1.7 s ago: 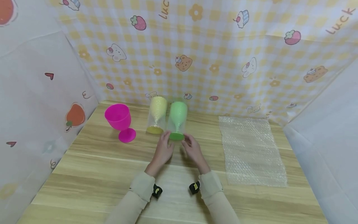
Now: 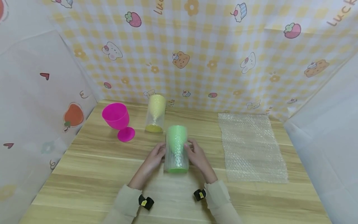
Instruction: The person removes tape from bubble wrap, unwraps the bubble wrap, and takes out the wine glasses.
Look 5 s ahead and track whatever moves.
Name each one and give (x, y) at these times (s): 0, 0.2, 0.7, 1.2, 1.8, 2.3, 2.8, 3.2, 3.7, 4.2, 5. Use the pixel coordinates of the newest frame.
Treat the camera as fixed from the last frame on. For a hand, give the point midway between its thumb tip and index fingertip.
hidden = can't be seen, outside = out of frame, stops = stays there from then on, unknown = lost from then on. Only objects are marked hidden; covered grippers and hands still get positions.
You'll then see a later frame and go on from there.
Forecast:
green plastic wine glass: (177, 147) (177, 155) (177, 168) (182, 169) (184, 174) (189, 174) stops
clear bubble wrap sheet: (177, 150) (176, 158) (177, 172) (182, 173) (184, 178) (189, 179) stops
left hand: (164, 147) (164, 154) (173, 169) (180, 163) (184, 167) (194, 166) stops
right hand: (183, 143) (183, 151) (182, 162) (191, 160) (192, 167) (193, 170) (188, 170) stops

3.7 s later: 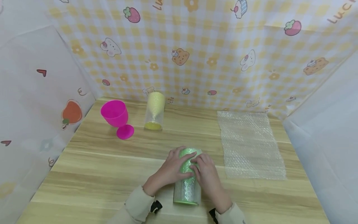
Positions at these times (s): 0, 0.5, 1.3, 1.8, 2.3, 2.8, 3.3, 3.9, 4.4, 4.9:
right hand: (188, 166) (189, 168) (188, 168) (186, 168) (188, 169) (195, 167) (205, 168) (214, 162) (200, 150) (199, 152)

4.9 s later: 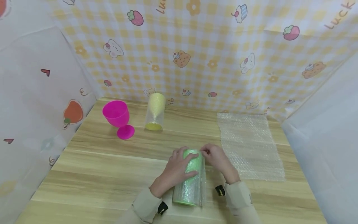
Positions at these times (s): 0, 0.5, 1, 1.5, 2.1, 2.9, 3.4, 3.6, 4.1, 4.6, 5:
green plastic wine glass: (189, 173) (189, 173) (187, 173) (188, 173) (188, 173) (187, 173) (187, 172) (186, 173) (182, 171) (177, 170) (174, 170)
left hand: (196, 165) (197, 165) (193, 165) (195, 165) (195, 165) (192, 166) (192, 166) (191, 166) (183, 163) (183, 159) (180, 156)
right hand: (199, 152) (206, 153) (212, 156) (201, 149) (205, 144) (199, 152) (192, 147) (198, 149) (197, 174) stops

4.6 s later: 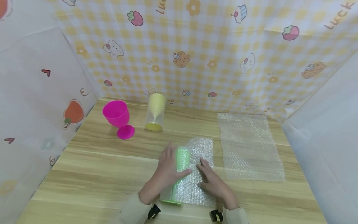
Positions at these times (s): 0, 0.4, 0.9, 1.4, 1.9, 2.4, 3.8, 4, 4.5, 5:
green plastic wine glass: (177, 170) (174, 170) (164, 169) (155, 168) (155, 168) (155, 168) (157, 168) (159, 168) (161, 162) (123, 140)
clear bubble wrap sheet: (189, 173) (187, 173) (177, 172) (171, 174) (173, 172) (172, 168) stops
left hand: (183, 159) (179, 156) (149, 158) (138, 161) (144, 158) (142, 151) (151, 191) (154, 192) (154, 184) (131, 156)

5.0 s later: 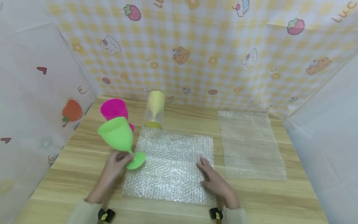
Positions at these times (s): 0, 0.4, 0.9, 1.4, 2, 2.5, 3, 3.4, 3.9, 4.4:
green plastic wine glass: (121, 139) (107, 142) (107, 141) (102, 135) (95, 127) (88, 123) (89, 118) stops
clear bubble wrap sheet: (172, 166) (172, 166) (172, 166) (172, 166) (172, 166) (172, 166) (172, 166) (171, 166) (169, 169) (169, 173)
left hand: (129, 155) (112, 150) (111, 154) (108, 145) (102, 138) (97, 134) (106, 145) (129, 175) (127, 175) (125, 166)

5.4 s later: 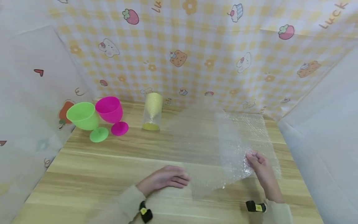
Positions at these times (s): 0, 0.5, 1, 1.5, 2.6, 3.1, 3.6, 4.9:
clear bubble wrap sheet: (208, 146) (240, 145) (244, 146) (248, 147) (247, 145) (244, 144) stops
left hand: (182, 174) (204, 169) (214, 175) (225, 175) (224, 168) (219, 165) (215, 162) (204, 162)
right hand: (247, 157) (273, 164) unknown

